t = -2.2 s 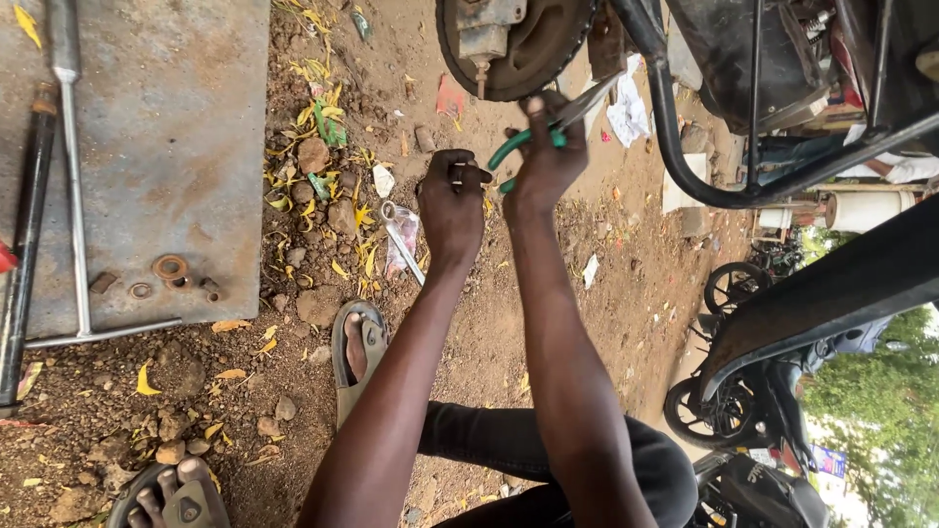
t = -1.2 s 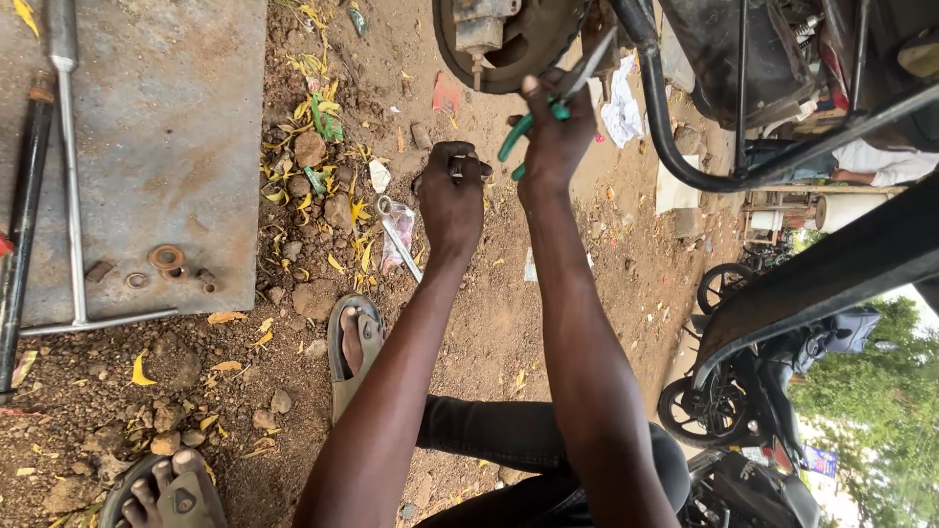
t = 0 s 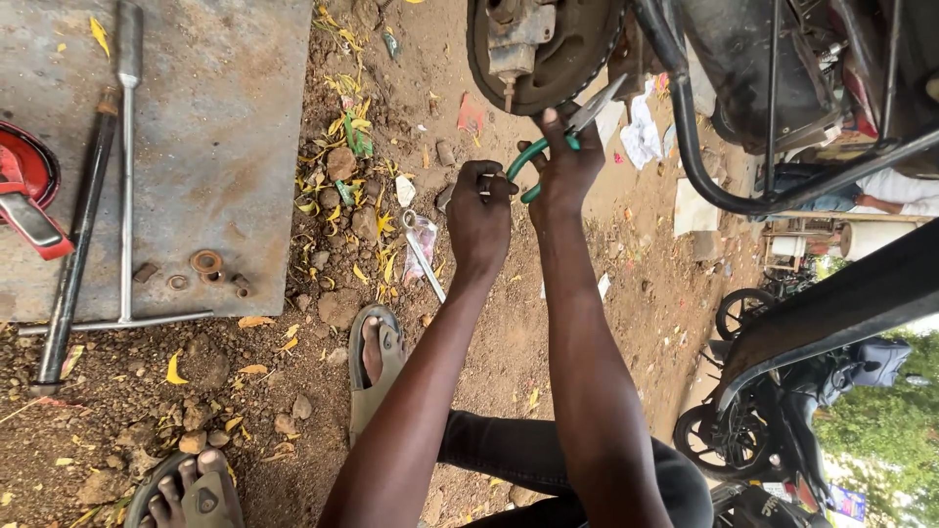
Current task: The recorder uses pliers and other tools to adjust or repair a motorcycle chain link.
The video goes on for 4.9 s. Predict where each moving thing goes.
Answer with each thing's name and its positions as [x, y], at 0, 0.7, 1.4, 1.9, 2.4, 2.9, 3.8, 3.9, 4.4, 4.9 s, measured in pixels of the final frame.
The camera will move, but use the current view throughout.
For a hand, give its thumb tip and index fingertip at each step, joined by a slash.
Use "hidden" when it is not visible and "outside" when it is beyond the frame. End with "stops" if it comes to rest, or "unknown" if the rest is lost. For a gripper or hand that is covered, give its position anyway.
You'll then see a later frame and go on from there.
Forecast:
green-handled long-nose pliers: [562, 136] [628, 84] [572, 140] [629, 107] [600, 118] [591, 136] [564, 145] [568, 145] [637, 79] [572, 138]
motorcycle rear wheel with sprocket: [546, 37] [548, 40] [551, 49] [548, 53] [550, 52] [554, 49] [552, 65] stops
motorcycle drive chain: [616, 37] [620, 44] [625, 52] [623, 53] [621, 54] [619, 54] [607, 77] [607, 75] hidden hidden
right hand: [553, 112]/[563, 107] [633, 46]/[644, 41] [562, 113]/[570, 108] [630, 68]/[638, 60] [591, 75]/[608, 71] [584, 96]/[597, 91] [546, 109]/[561, 110] [553, 112]/[565, 108] [648, 46]/[645, 43] [560, 105]/[578, 111]

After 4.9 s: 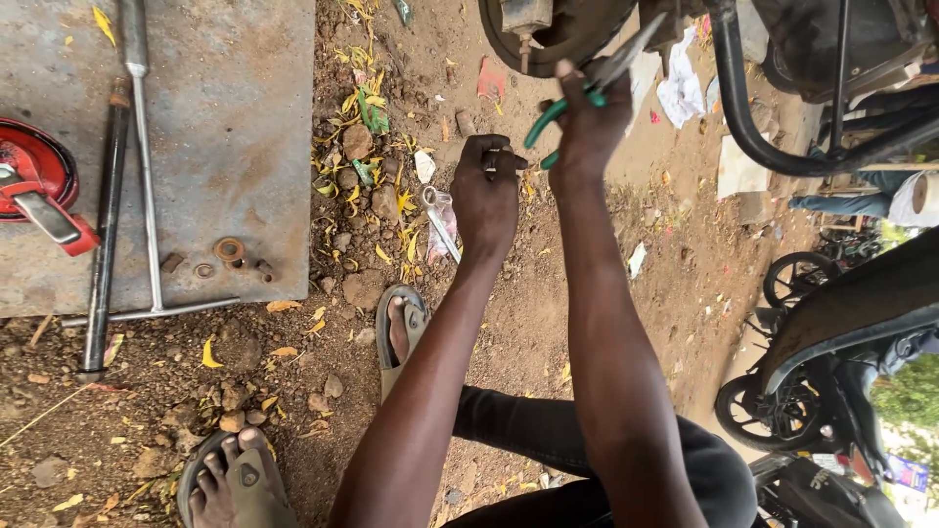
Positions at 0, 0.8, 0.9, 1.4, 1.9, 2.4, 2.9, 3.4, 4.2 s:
green-handled long-nose pliers: [582, 97] [658, 18] [657, 20] [574, 101] [653, 21] [635, 59] [654, 61] [657, 36] [643, 72]
right hand: [567, 61]/[588, 66] outside outside [553, 71]/[579, 62] outside [610, 24]/outside [638, 25]/[681, 10] outside outside

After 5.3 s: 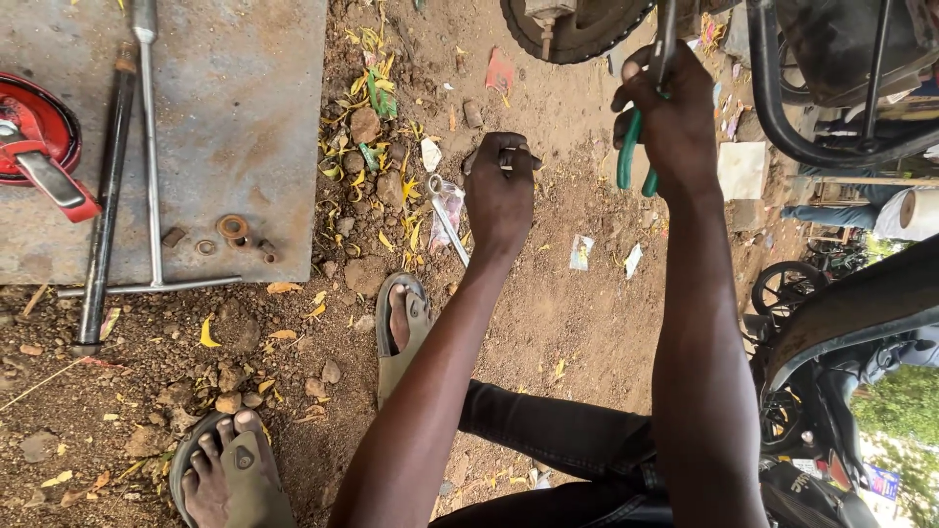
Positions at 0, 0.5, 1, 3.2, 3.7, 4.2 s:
green-handled long-nose pliers: [653, 97] [631, 25] [601, 38] hidden hidden [538, 66]
motorcycle rear wheel with sprocket: [577, 9] outside outside hidden hidden hidden
motorcycle drive chain: [634, 22] outside outside hidden hidden [525, 48]
small metal chain link: [508, 158] [475, 149] [424, 109] hidden hidden hidden
left hand: [519, 154]/[523, 142] [490, 139]/[490, 130] [438, 103]/[434, 89] unknown
right hand: [624, 67]/[630, 67] outside outside unknown

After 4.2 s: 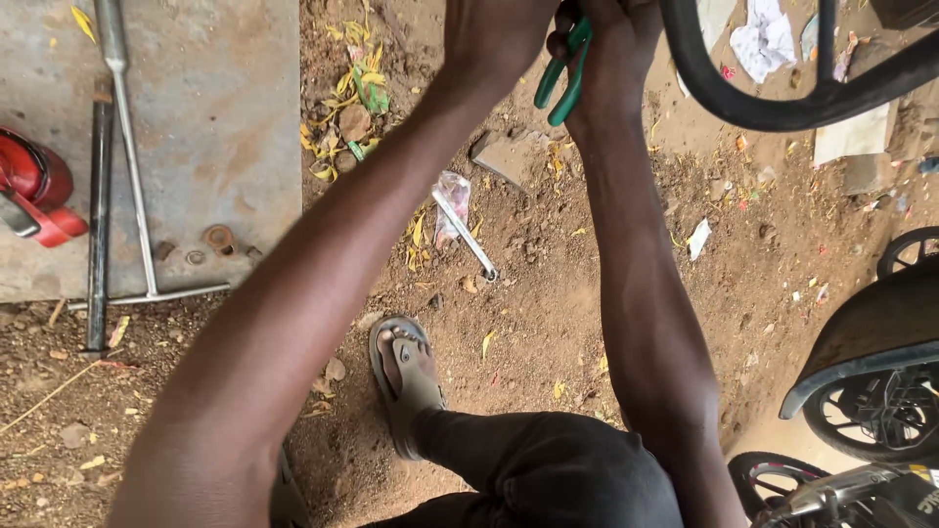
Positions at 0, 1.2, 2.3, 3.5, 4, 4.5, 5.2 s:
green-handled long-nose pliers: [580, 38] [626, 31] [642, 36] [634, 33] [632, 35] [631, 68] [610, 76]
motorcycle drive chain: [563, 18] outside outside outside outside outside outside
left hand: outside/[558, 7] outside outside outside unknown
right hand: outside outside outside outside outside [648, 31]/[624, 13] [596, 28]/[590, 29]

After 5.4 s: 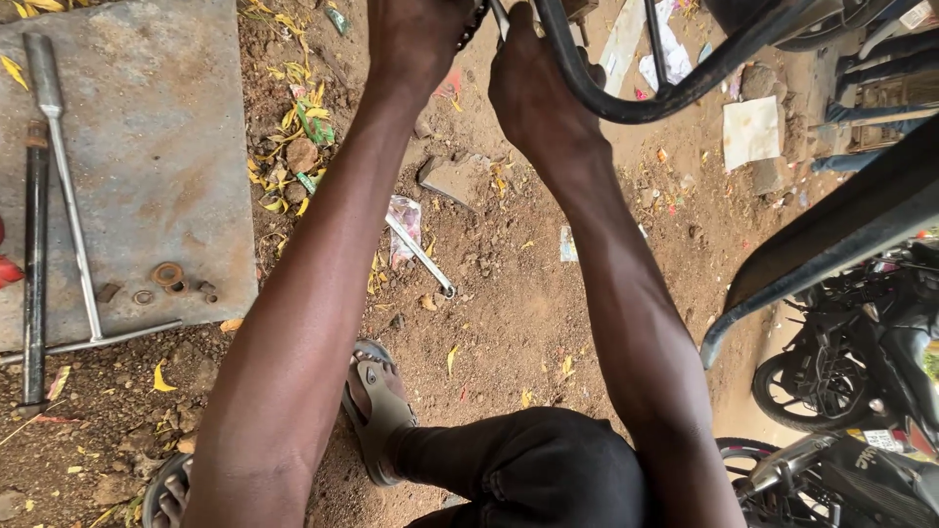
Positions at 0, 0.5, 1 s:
green-handled long-nose pliers: [521, 70] [520, 67] [540, 62]
left hand: outside/[458, 12] outside outside

